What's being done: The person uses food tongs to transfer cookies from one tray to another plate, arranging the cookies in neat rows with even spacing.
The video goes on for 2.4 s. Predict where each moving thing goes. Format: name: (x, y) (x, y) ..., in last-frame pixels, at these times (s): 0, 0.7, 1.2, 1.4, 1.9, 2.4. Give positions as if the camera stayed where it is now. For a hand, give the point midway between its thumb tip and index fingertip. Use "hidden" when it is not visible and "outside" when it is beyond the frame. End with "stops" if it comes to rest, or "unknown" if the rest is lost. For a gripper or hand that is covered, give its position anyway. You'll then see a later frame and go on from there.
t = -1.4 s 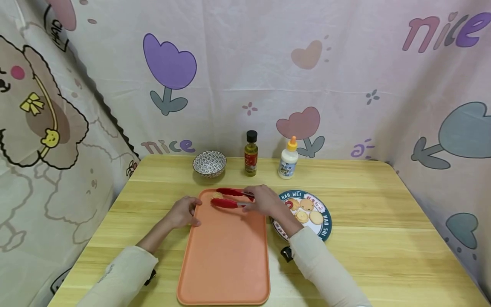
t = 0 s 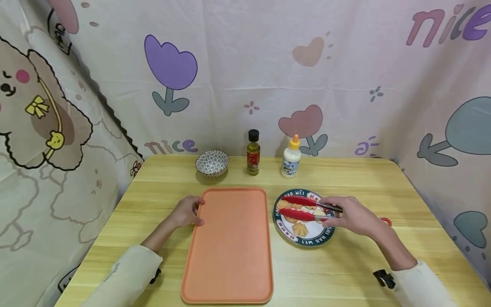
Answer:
red-tipped food tongs: (329, 212) (363, 230) (368, 236) (368, 236) (366, 226) (361, 219)
golden cookie: (285, 206) (313, 221) (314, 227) stops
right hand: (317, 214) (349, 235) (353, 240) (353, 240) (353, 227) (352, 215)

